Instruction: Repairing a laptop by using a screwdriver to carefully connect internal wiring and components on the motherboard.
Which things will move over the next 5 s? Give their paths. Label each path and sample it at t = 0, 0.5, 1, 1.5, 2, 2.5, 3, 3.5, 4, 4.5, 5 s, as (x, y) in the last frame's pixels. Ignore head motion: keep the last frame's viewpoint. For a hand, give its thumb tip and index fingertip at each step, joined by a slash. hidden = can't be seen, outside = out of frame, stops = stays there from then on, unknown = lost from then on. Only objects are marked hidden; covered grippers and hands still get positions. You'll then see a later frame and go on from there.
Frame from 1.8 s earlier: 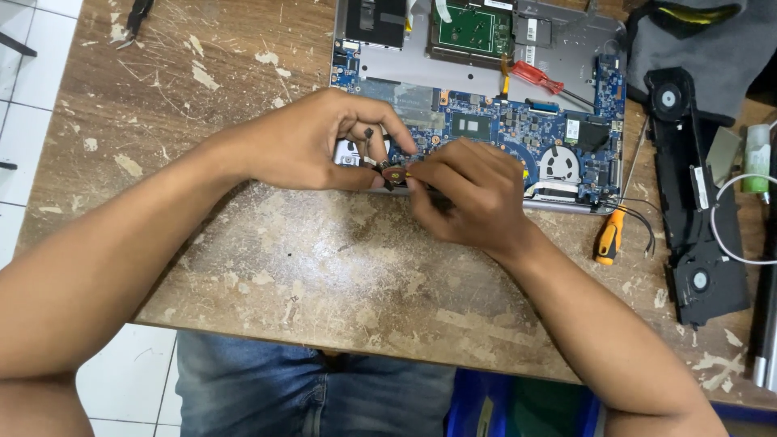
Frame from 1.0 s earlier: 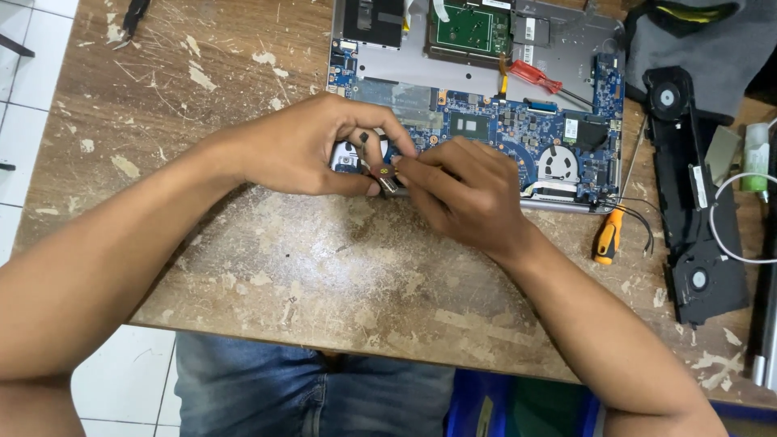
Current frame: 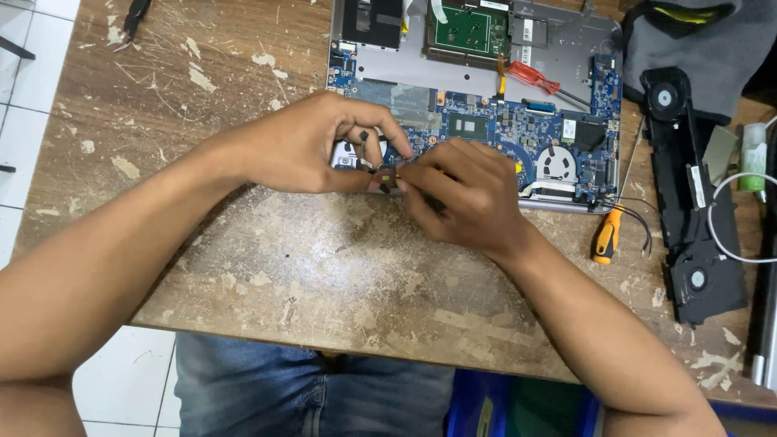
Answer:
yellow and red toothbrush: (392, 177) (399, 167) (400, 181) (391, 165) (398, 176) (395, 181) (390, 168) (407, 177) (392, 164) (411, 141) (413, 150)
black display cable with metal connector: (385, 186) (387, 176) (382, 177) (390, 180) (383, 183) (383, 181) (387, 183) (385, 167) (389, 178) (384, 161) (386, 173)
left hand: (377, 193)/(412, 158) (382, 189)/(411, 153) (378, 191)/(413, 157) (376, 195)/(413, 156) (379, 192)/(413, 152) (377, 197)/(385, 181) (375, 197)/(392, 165) (379, 185)/(390, 166) (373, 192)/(389, 161) (378, 184)/(399, 125) (378, 192)/(421, 111)
right hand: (404, 172)/(407, 179) (407, 164)/(410, 169) (412, 178)/(413, 184) (399, 164)/(402, 166) (408, 171)/(410, 177) (407, 173)/(404, 181) (395, 167)/(402, 169) (420, 178)/(420, 184) (403, 163)/(401, 167) (413, 145)/(414, 142) (384, 189)/(385, 164)

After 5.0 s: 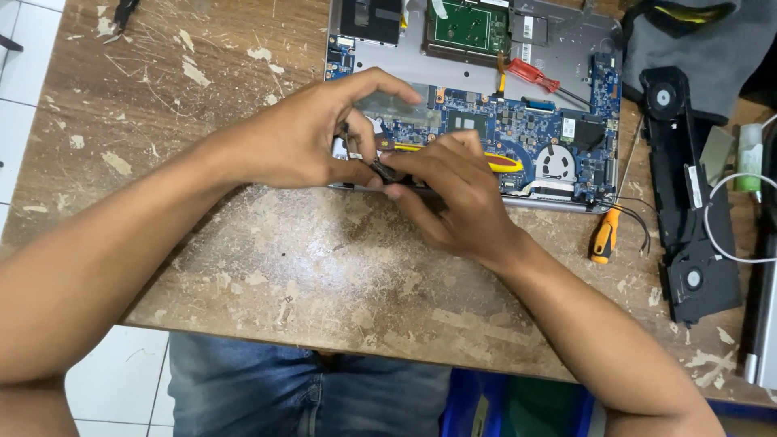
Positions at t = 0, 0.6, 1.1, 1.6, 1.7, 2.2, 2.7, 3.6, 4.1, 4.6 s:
left hand: (377, 190)/(421, 108) (376, 185)/(419, 106) (379, 182)/(416, 56) (380, 184)/(419, 52) (377, 184)/(422, 65) (375, 187)/(425, 68) (380, 184)/(411, 43) (380, 179)/(408, 40) (380, 181)/(410, 50) (380, 182)/(421, 92)
right hand: (383, 187)/(385, 161) (396, 169)/(391, 159) (393, 171)/(393, 164) (393, 171)/(394, 167) (393, 173)/(391, 167) (395, 172)/(393, 167) (394, 172)/(393, 170) (391, 173)/(393, 171) (383, 178)/(390, 169) (385, 178)/(390, 170)

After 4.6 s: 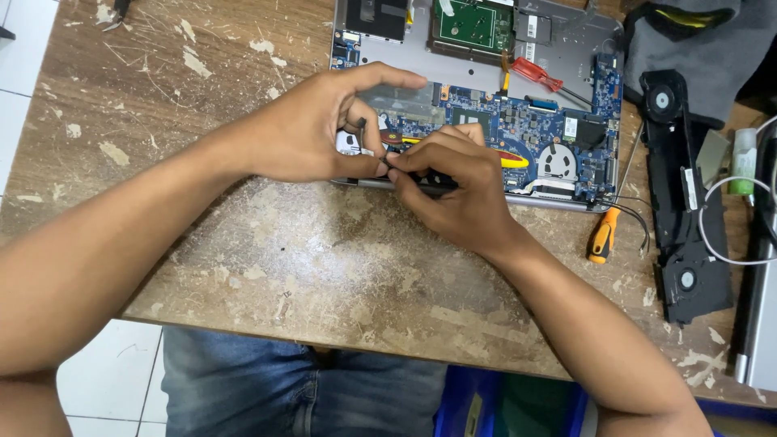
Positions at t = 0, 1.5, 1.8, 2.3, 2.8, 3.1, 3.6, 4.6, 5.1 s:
yellow and red toothbrush: (413, 140) (410, 134) (415, 133) (420, 131) (419, 132) (413, 132) (397, 132) (420, 133) (421, 134)
left hand: (382, 178)/(426, 88) (380, 171)/(415, 47) (382, 174)/(414, 46) (387, 170)/(416, 41) (383, 171)/(421, 50) (383, 168)/(425, 53) (380, 169)/(427, 62) (380, 168)/(428, 71) (383, 178)/(425, 71)
right hand: (387, 174)/(393, 166) (391, 174)/(401, 166) (390, 171)/(400, 168) (395, 167)/(400, 166) (389, 168)/(399, 162) (392, 170)/(402, 148) (389, 172)/(400, 132) (389, 171)/(398, 164) (389, 171)/(397, 175)

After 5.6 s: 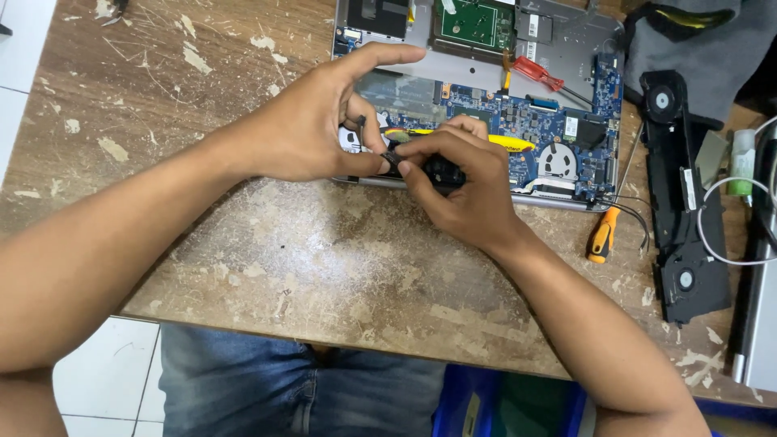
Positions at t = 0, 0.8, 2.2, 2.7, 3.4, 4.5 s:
yellow and red toothbrush: (421, 132) (426, 131) (424, 132) (435, 133) (428, 154) (422, 161)
left hand: (385, 176)/(424, 58) (391, 169)/(415, 26) (380, 173)/(421, 50) (378, 170)/(414, 50) (386, 163)/(387, 120) (385, 162)/(398, 126)
right hand: (399, 164)/(399, 154) (396, 165)/(404, 167) (394, 168)/(402, 169) (450, 140)/(439, 129) (446, 154)/(451, 161) (434, 159)/(447, 176)

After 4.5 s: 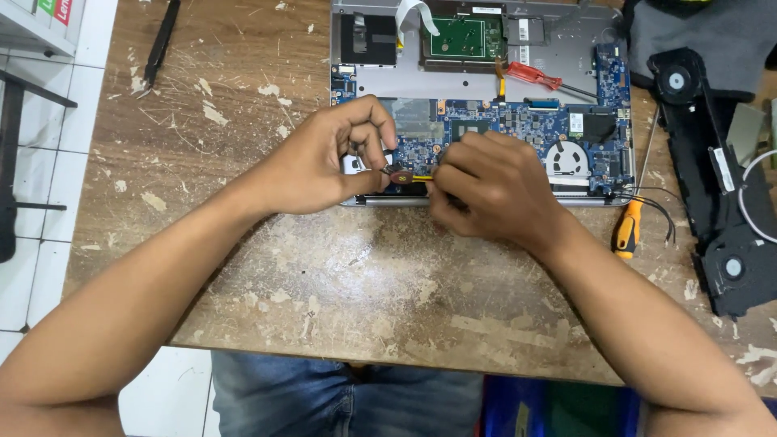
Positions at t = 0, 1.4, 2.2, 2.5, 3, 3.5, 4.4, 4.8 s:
left hand: (385, 184)/(393, 150) (385, 185)/(394, 158) (384, 185)/(393, 158) (382, 185)/(393, 159) (382, 185)/(393, 158) (383, 186)/(394, 160) (384, 187)/(392, 157) (383, 184)/(393, 168)
right hand: (434, 175)/(449, 190) (439, 172)/(446, 190) (425, 172)/(436, 187) (436, 175)/(444, 192) (422, 170)/(429, 182) (440, 178)/(449, 199) (436, 174)/(445, 193) (428, 177)/(437, 190)

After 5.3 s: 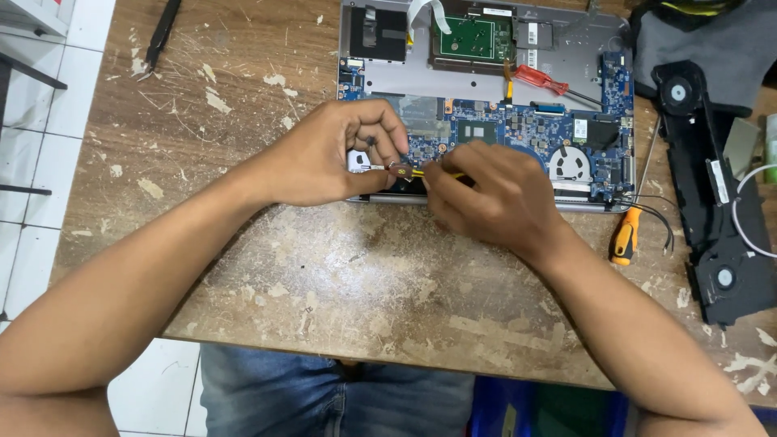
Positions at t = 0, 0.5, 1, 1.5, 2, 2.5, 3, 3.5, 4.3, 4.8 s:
yellow and red toothbrush: (418, 172) (418, 172) (422, 177) (419, 178) (423, 180) (426, 185) (427, 187) (433, 191) (421, 171) (419, 171)
right hand: (431, 174)/(440, 187) (431, 172)/(440, 184) (434, 177)/(446, 192) (431, 175)/(441, 192) (430, 176)/(443, 188) (434, 184)/(450, 194) (433, 183)/(452, 196) (441, 185)/(451, 196) (431, 164)/(437, 180) (433, 166)/(428, 172)

